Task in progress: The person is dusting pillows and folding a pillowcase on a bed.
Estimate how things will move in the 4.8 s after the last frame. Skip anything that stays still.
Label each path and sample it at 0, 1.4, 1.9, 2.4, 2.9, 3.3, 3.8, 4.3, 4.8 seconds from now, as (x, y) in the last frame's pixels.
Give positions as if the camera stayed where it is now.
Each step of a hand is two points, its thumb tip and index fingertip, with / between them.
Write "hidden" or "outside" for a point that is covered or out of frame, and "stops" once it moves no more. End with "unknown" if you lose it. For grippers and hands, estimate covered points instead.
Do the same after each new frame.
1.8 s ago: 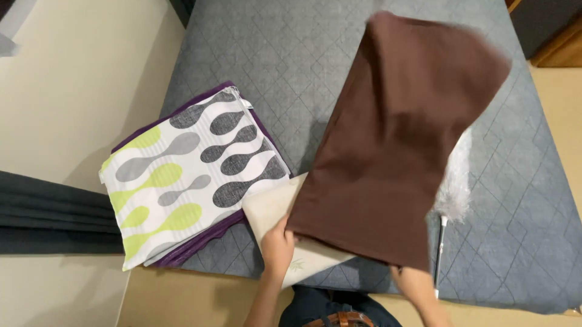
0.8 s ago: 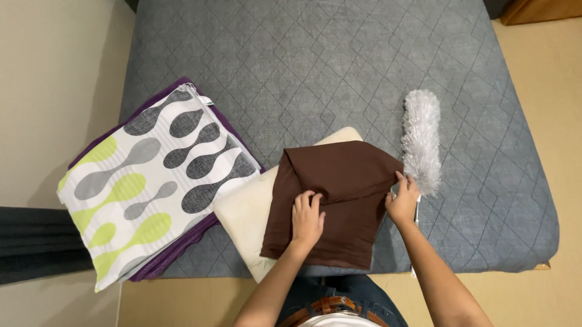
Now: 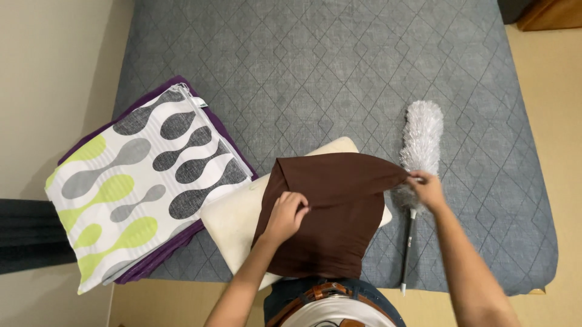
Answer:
brown pillowcase: (326, 211) (315, 226) (320, 240) (322, 232) (331, 206) (330, 204) (341, 200) (359, 192) (315, 144)
left hand: (307, 209)/(304, 204) (240, 275)/(241, 274) (211, 276)/(212, 274) (231, 221)/(234, 215) (279, 195)/(271, 187) (268, 226)/(263, 220) (244, 190)/(239, 181) (236, 173)/(235, 163) (209, 150)/(203, 136)
right hand: (407, 179)/(408, 176) (369, 310)/(369, 313) outside (436, 299)/(434, 302) (385, 237)/(388, 233) (364, 259)/(363, 256) (438, 229)/(436, 224) (462, 167)/(461, 176) (465, 142)/(487, 111)

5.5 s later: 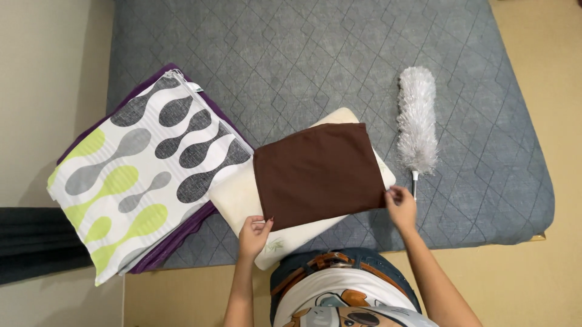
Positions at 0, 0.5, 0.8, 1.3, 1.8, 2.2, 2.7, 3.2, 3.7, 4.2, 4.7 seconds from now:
brown pillowcase: (318, 175) (315, 171) (314, 161) (315, 162) (318, 168) (321, 164) (318, 161) (319, 161) (316, 152) (316, 162) (316, 168)
left hand: (271, 222)/(262, 218) (266, 213)/(265, 221) (272, 202)/(269, 206) (273, 198)/(264, 202) (262, 140)/(255, 143) (272, 142)/(268, 142) (268, 136)/(265, 136) (259, 130)/(256, 134) (300, 149)/(299, 136) (257, 168)/(254, 159) (282, 208)/(266, 205)
right hand: (385, 194)/(390, 187) (313, 201)/(307, 179) (358, 165)/(377, 144) (342, 141)/(348, 122) (367, 130)/(367, 132) (357, 134)/(359, 132) (356, 128)/(358, 127) (375, 120)/(376, 120) (317, 133)/(317, 116) (395, 159)/(404, 152) (369, 189)/(372, 194)

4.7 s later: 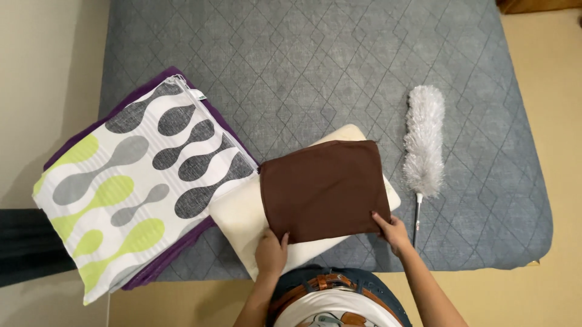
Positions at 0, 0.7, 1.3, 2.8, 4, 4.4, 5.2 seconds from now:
brown pillowcase: (324, 191) (346, 242) (55, 198) (121, 212) (127, 178) stops
white bamboo foam pillow: (247, 213) (247, 213) (247, 213) (247, 213) (282, 188) (296, 191) (311, 184)
gray fluffy duster: (424, 156) (424, 156) (424, 156) hidden (400, 136) (393, 141) (293, 230)
left hand: (286, 233)/(269, 228) (253, 245)/(256, 260) outside (79, 214)/(66, 198) (244, 229)/(243, 223) (259, 233)/(255, 237) (254, 255)/(260, 243)
right hand: (376, 215)/(378, 219) (419, 200)/(415, 203) (145, 151)/(150, 158) (84, 199)/(71, 181) (372, 216)/(393, 209) (378, 208)/(390, 204) (343, 293)/(343, 288)

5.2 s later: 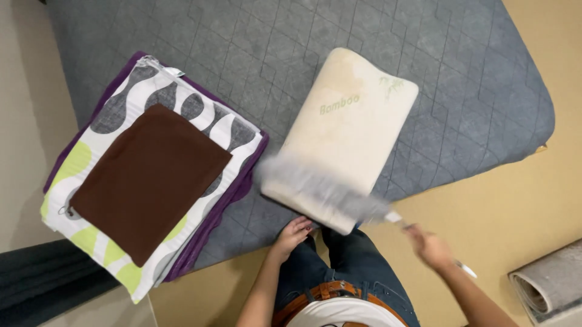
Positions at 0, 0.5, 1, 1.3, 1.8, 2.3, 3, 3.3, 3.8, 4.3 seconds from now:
white bamboo foam pillow: (338, 141) (338, 141) (338, 141) (334, 148) (337, 150) (333, 160) (345, 158) (347, 156) (348, 152) (333, 140)
gray fluffy duster: (335, 195) (281, 219) (517, 235) (392, 151) (302, 177) (303, 178) (358, 190) (463, 118) (450, 130) (344, 222)
left hand: (306, 229)/(306, 218) (268, 230)/(275, 222) (278, 224)/(281, 218) (312, 208)/(311, 207) (301, 215)/(294, 210) (302, 218)/(296, 212) (304, 216)/(297, 212) (311, 214)/(305, 220) (331, 207)/(332, 207) (309, 217)/(319, 215)
right hand: (413, 236)/(410, 231) (341, 275)/(344, 274) (441, 292)/(430, 289) (399, 243)/(394, 247) (352, 225)/(355, 210) (362, 203)/(351, 190) (417, 193)/(407, 182) (459, 160)/(460, 158) (465, 175)/(465, 171) (427, 210)/(420, 200)

